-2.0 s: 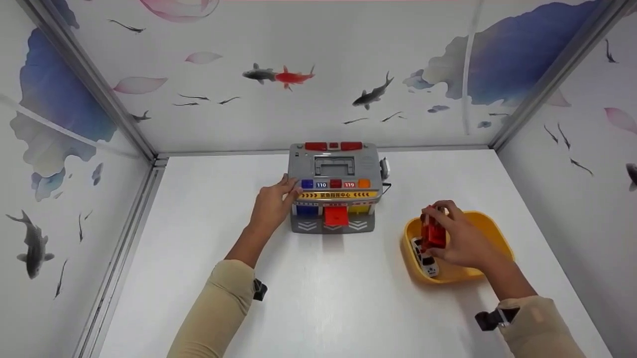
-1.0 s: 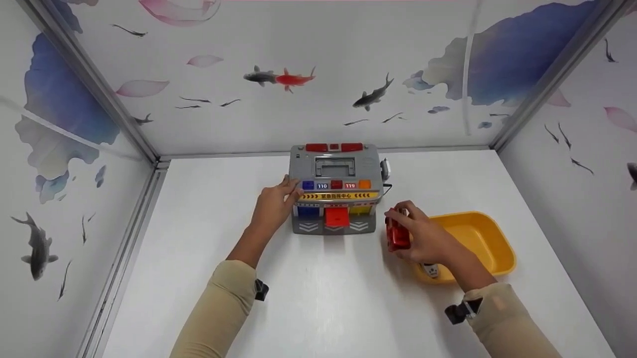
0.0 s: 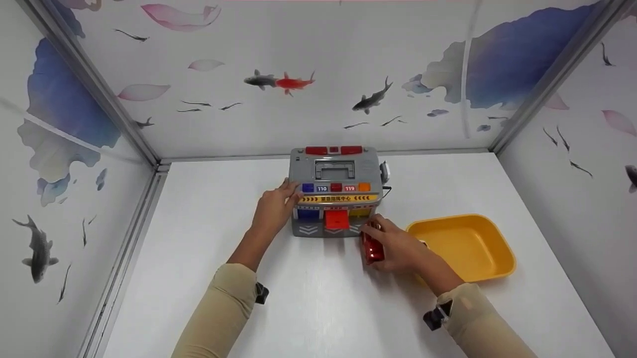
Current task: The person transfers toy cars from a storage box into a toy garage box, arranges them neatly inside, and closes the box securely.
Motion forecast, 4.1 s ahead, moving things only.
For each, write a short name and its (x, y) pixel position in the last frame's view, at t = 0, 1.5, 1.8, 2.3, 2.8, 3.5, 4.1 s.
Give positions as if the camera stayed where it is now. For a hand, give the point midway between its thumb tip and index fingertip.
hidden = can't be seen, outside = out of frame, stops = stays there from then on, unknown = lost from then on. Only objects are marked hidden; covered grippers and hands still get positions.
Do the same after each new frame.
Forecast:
red toy fire truck: (372, 246) (344, 250) (341, 249) (338, 246) (336, 242) (334, 238) (333, 235)
right hand: (368, 249) (341, 252) (338, 250) (340, 249) (337, 246) (340, 243) (342, 238)

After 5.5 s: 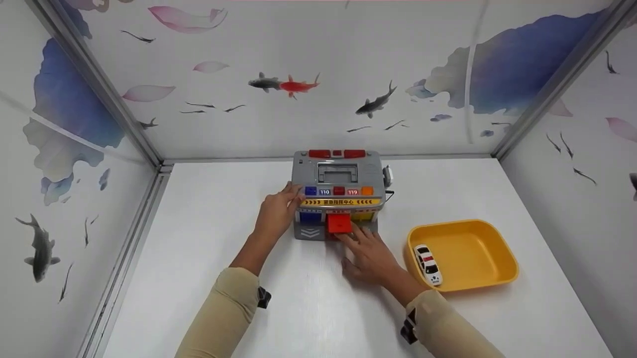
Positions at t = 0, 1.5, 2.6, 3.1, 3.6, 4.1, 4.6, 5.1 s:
right hand: (342, 245) (346, 247) (348, 235) (351, 240) (359, 230) (346, 215) stops

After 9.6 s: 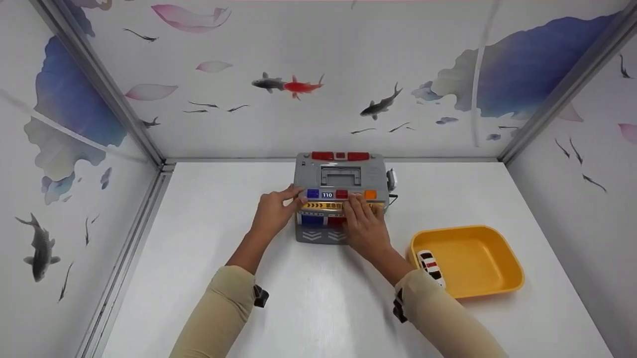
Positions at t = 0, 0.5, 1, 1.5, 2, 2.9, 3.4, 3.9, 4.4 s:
right hand: (350, 212) (351, 212) (333, 211) (322, 212) (322, 211) (324, 213) (330, 219) (355, 234) (380, 240)

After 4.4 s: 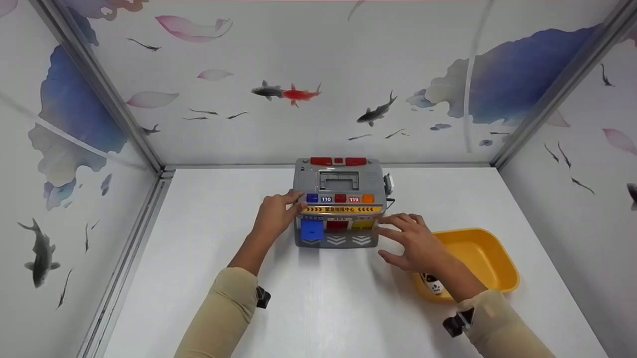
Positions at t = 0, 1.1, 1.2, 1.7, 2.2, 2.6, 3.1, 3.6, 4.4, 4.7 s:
white toy police car: (433, 282) (433, 282) (433, 282) (430, 272) (431, 268) (431, 269) (434, 262) (434, 255) (404, 252) (397, 253)
right hand: (378, 242) (424, 254) (427, 258) (427, 270) (424, 269) (424, 269) (428, 265) (425, 258) (396, 257) (389, 256)

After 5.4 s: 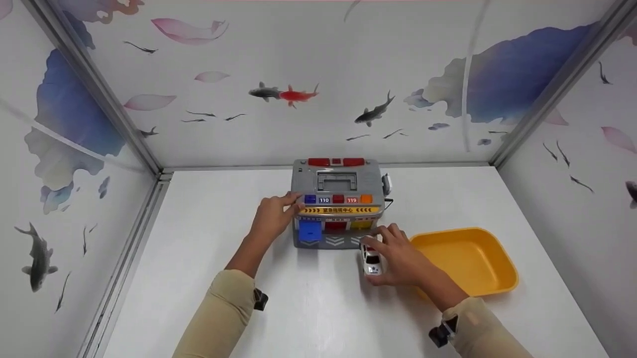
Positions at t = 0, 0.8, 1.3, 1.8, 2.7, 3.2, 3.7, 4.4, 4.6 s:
white toy police car: (370, 259) (352, 263) (338, 265) (324, 268) (314, 262) (312, 256) (311, 252) (309, 248) (309, 247)
right hand: (367, 260) (347, 263) (334, 266) (320, 269) (311, 264) (311, 255) (311, 250) stops

